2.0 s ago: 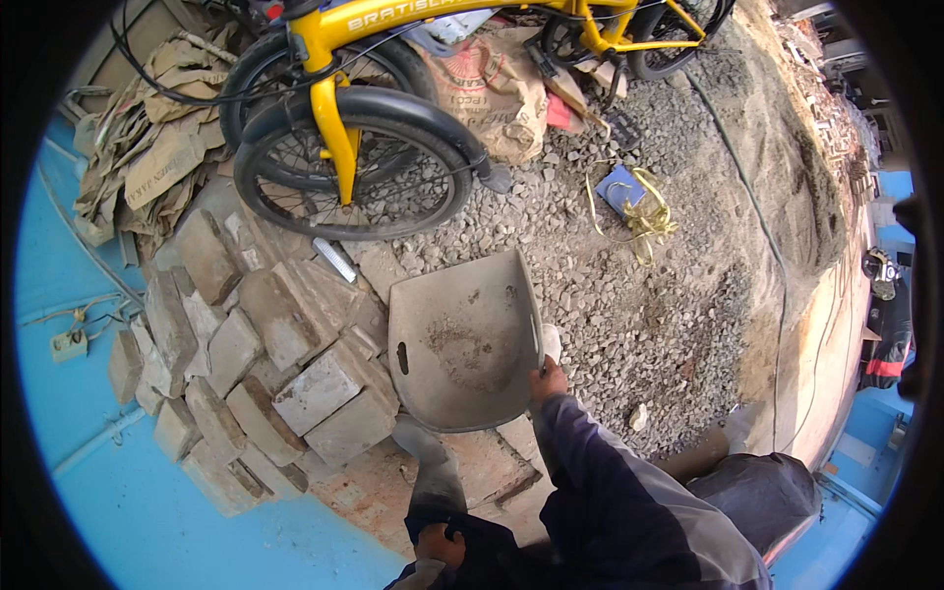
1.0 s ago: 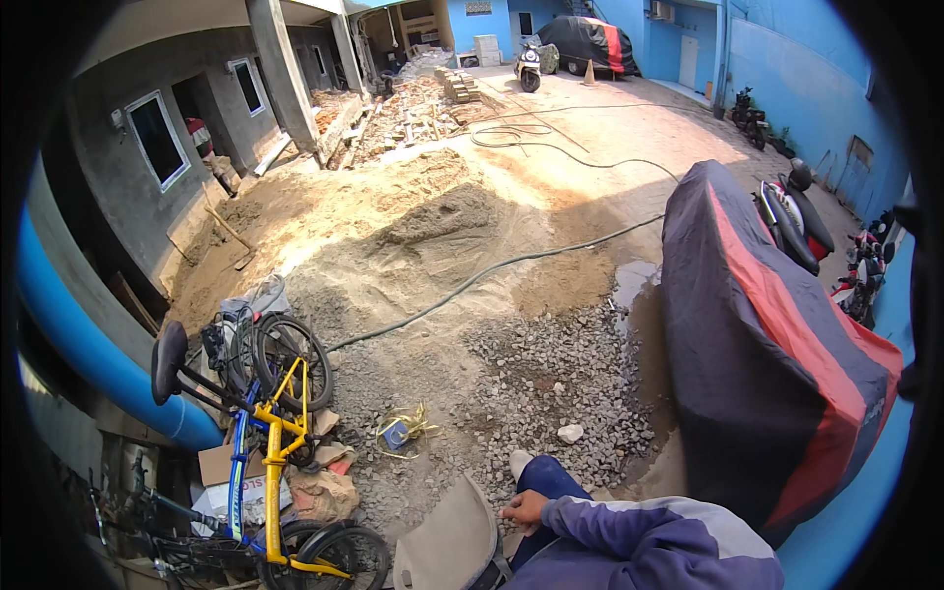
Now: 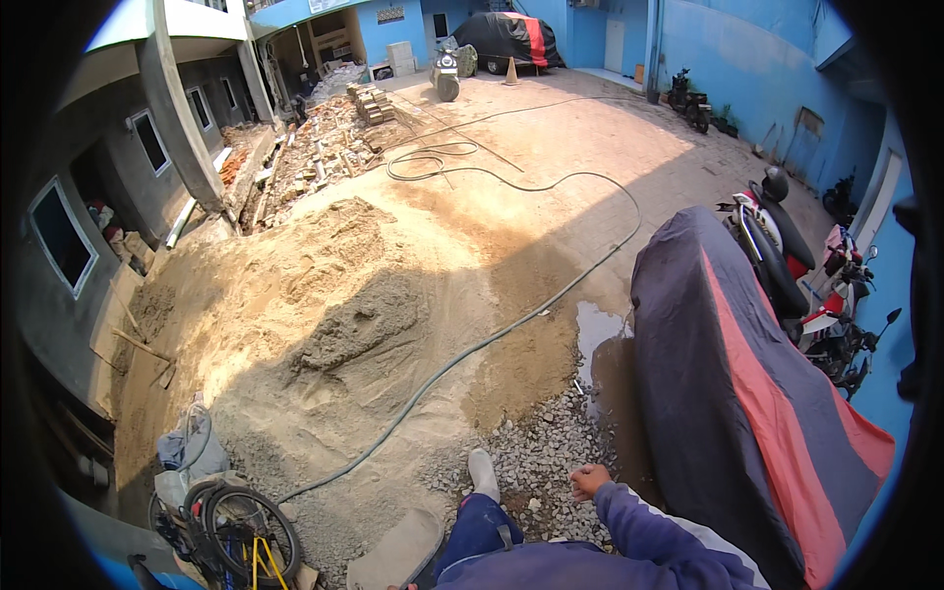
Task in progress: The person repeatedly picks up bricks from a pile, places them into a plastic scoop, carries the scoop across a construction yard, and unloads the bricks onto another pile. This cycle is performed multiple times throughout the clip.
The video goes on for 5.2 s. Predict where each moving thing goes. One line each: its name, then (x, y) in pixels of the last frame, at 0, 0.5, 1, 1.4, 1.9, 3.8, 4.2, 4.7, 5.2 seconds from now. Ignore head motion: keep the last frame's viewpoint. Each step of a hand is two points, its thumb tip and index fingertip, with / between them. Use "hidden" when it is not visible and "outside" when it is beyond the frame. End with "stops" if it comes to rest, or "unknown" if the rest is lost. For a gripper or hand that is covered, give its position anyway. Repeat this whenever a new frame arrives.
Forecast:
grey plastic scoop: (398, 555) (389, 429) (420, 324) (434, 267) (447, 219) (431, 132) (426, 133) (404, 125) (395, 116)
left hand: (420, 575)/(412, 583) (388, 450)/(383, 454) (431, 327)/(420, 334) (461, 254)/(450, 263) (454, 209)/(443, 216) (439, 125)/(436, 128) (432, 126)/(430, 129) (412, 120)/(409, 122) (401, 111)/(399, 112)
right hand: (572, 476)/(571, 478) (606, 431)/(604, 435) (599, 302)/(599, 307) (548, 187)/(547, 190) (568, 202)/(568, 206) (488, 111)/(488, 113) (459, 100)/(460, 101) (464, 109)/(466, 110) (439, 107)/(439, 108)

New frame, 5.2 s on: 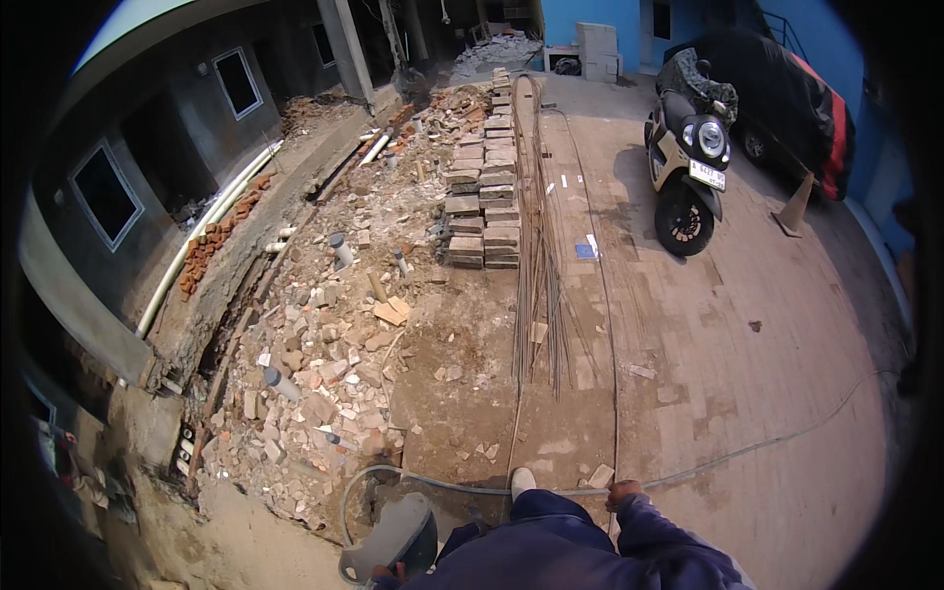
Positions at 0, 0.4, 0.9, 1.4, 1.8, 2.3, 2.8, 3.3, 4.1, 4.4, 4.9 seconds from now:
grey plastic scoop: (391, 541) (382, 490) (383, 372) (417, 300) (437, 287) (462, 310) (469, 314) (460, 283) stops
grey paving brick: hidden (501, 237) (501, 237) (501, 237) (501, 237) (501, 237) (493, 243) (485, 242) (449, 270) stops
left hand: (400, 566)/(390, 573) (393, 501)/(384, 511) (389, 375)/(376, 380) (402, 296)/(398, 302) (432, 280)/(423, 279) (441, 303)/(441, 311) (457, 313)/(456, 320) (454, 272)/(453, 282) (450, 269)/(452, 276) stops
right hand: (606, 488)/(605, 488) (556, 381)/(557, 381) (578, 379)/(577, 376) (545, 302)/(548, 308) (527, 241)/(531, 247) (522, 232)/(540, 239) (499, 252)/(520, 252) (492, 262)/(508, 246) (489, 248)/(496, 256) (481, 252)/(490, 259) (463, 264)/(467, 243)

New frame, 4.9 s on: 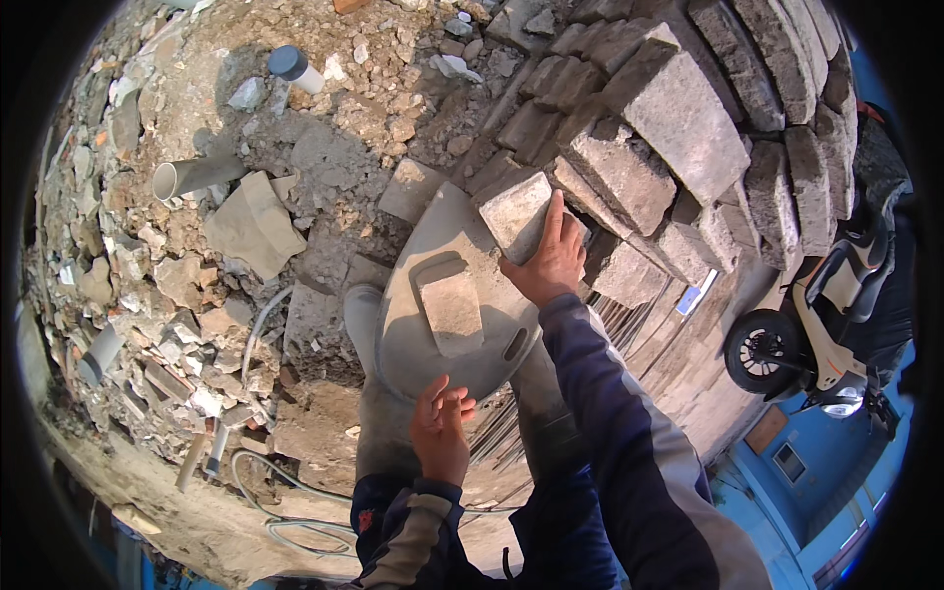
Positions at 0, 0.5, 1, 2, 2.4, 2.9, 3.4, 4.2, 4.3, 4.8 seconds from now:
grey paving brick: (525, 218) (419, 315) stops
flat grey paving brick: hidden (524, 210) (523, 206) (501, 327) stops
thick brownish paving brick: hidden hidden hidden (523, 202) (516, 187) (529, 195) (509, 187) (500, 237) (501, 238) (519, 301)
left hand: (452, 395)/(446, 380) (439, 396)/(433, 382) (446, 400)/(441, 387) (449, 397)/(446, 384) (457, 393)/(452, 383) (456, 391)/(450, 380) (462, 395)/(457, 382) (470, 398)/(465, 386) (470, 398)/(465, 386) (453, 392)/(449, 382)
right hand: (503, 265)/(561, 196) (521, 261)/(572, 215) (520, 248)/(564, 190) (485, 336)/(507, 305) (469, 206)/(470, 167) (481, 215)/(476, 194) (486, 207)/(486, 168) (490, 271)/(486, 197) (491, 270)/(486, 196) (498, 335)/(556, 279)

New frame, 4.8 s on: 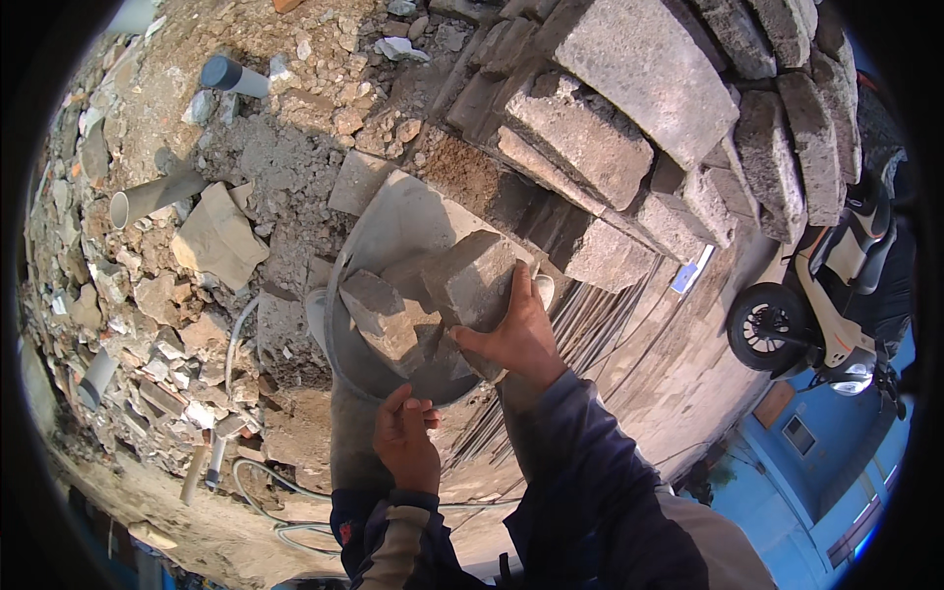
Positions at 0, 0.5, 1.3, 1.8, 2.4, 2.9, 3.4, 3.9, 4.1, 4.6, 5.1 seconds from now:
grey plastic scoop: (428, 288) (428, 288) (428, 288) (427, 293) (421, 291) (419, 289) (428, 312) (555, 499) (559, 581) outside outside
grey paving brick: (415, 285) (415, 285) (415, 285) (416, 277) (409, 274) (408, 267) (411, 283) (502, 585) outside outside outside
grey paving brick: (381, 316) (381, 316) (381, 316) (356, 289) (348, 292) (345, 282) (357, 312) outside outside outside outside
flat grey paving brick: (483, 319) (483, 319) (483, 319) (484, 324) (482, 324) (481, 320) (480, 331) (643, 439) (704, 447) outside outside
thick brownish paving brick: (479, 295) (450, 343) (450, 343) (449, 339) (449, 343) (444, 339) (447, 352) outside outside outside outside
grey paving brick: (608, 257) (608, 257) (581, 256) (393, 362) (400, 352) (388, 344) (405, 370) outside outside outside outside
left hand: (411, 400)/(409, 388) (425, 398)/(421, 386) (423, 391)/(418, 379) (321, 301)/(307, 297) (319, 281)/(306, 289) (318, 271)/(312, 281) (332, 302)/(331, 309) outside/(336, 587) outside outside outside
right hand: (459, 334)/(523, 267) (650, 259)/(645, 265) (570, 299)/(617, 241) (483, 370)/(497, 364) (490, 338)/(507, 339) (498, 333)/(498, 334) (509, 338)/(502, 348) (717, 532)/(694, 532) (768, 564)/(741, 570) outside outside

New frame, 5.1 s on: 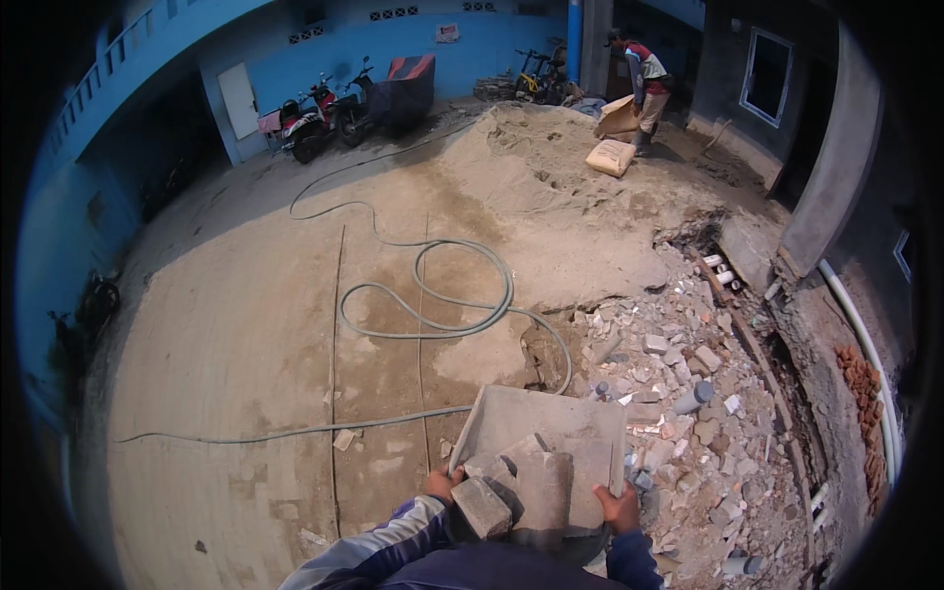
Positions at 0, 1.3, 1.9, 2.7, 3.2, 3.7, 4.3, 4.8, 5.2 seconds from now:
grey plastic scoop: (538, 472) (399, 228) (391, 177) (398, 133) (408, 117) (418, 104) (433, 91) (445, 80) (455, 79)
grey paving brick: (525, 453) (386, 222) (384, 172) (392, 128) (405, 112) (413, 100) (430, 87) (442, 76) (453, 75)
grey paving brick: (490, 472) (375, 229) (372, 173) (383, 127) (396, 111) (407, 99) (423, 86) (437, 75) (447, 74)
flat grey paving brick: (588, 479) (427, 217) (412, 174) (413, 130) (420, 117) (429, 104) (441, 92) (453, 81) (462, 80)
thick brownish paving brick: (544, 499) (410, 231) (397, 182) (401, 134) (409, 119) (419, 106) (431, 93) (444, 81) (454, 80)
grey paving brick: (481, 506) (381, 247) (371, 187) (381, 137) (393, 120) (405, 107) (420, 92) (433, 80) (444, 79)
left hand: (461, 468)/(461, 468) (365, 256)/(367, 265) (362, 192)/(363, 199) (375, 143)/(375, 149) (389, 125)/(387, 130) (400, 113)/(400, 116) (417, 98)/(416, 102) (431, 85)/(430, 88) (442, 86)/(441, 89)
right hand: (595, 489)/(604, 484) (426, 203)/(436, 202) (416, 165)/(426, 167) (413, 122)/(422, 125) (422, 110)/(428, 113) (429, 97)/(435, 100) (441, 85)/(445, 87) (454, 76)/(457, 78) (462, 73)/(466, 75)

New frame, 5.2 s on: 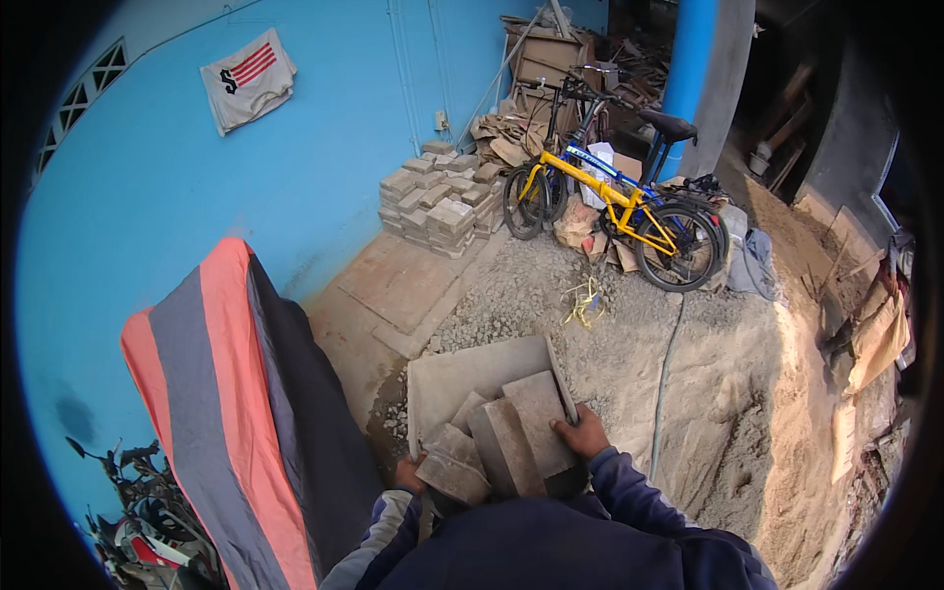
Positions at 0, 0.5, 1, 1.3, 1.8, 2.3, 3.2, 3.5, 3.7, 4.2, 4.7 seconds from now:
grey plastic scoop: (493, 422) (447, 300) (428, 227) (430, 204) (441, 183) (444, 200) stops
grey paving brick: (469, 413) (427, 279) (411, 206) (417, 182) (434, 161) (439, 180) (445, 174) stops
grey paving brick: (453, 444) (413, 299) (399, 219) (403, 189) (422, 165) (427, 183) (436, 179) stops
flat grey paving brick: (540, 420) (484, 299) (459, 223) (458, 201) (463, 181) (464, 193) stops
thick brownish paving brick: (506, 448) (454, 317) (434, 234) (433, 208) (442, 185) (446, 198) (447, 198) (449, 194) (461, 180) (483, 168) (484, 172)
grey paving brick: (453, 476) (410, 340) (398, 251) (397, 216) (412, 187) (421, 199) stops
left hand: (425, 451)/(424, 458) (391, 331)/(391, 339) (386, 251)/(386, 261) (391, 225)/(389, 230) (405, 193)/(402, 199) (412, 206)/(413, 211) (427, 181)/(422, 175) (438, 190)/(431, 180) stops
right hand: (554, 422)/(569, 410) (494, 291)/(510, 291) (463, 213)/(478, 216) (459, 188)/(473, 194) (467, 172)/(477, 180) (467, 189)/(477, 195) (448, 196)/(462, 203) (447, 194)/(461, 199) (459, 179)/(471, 185) (466, 174)/(478, 170) (458, 200)/(483, 201)

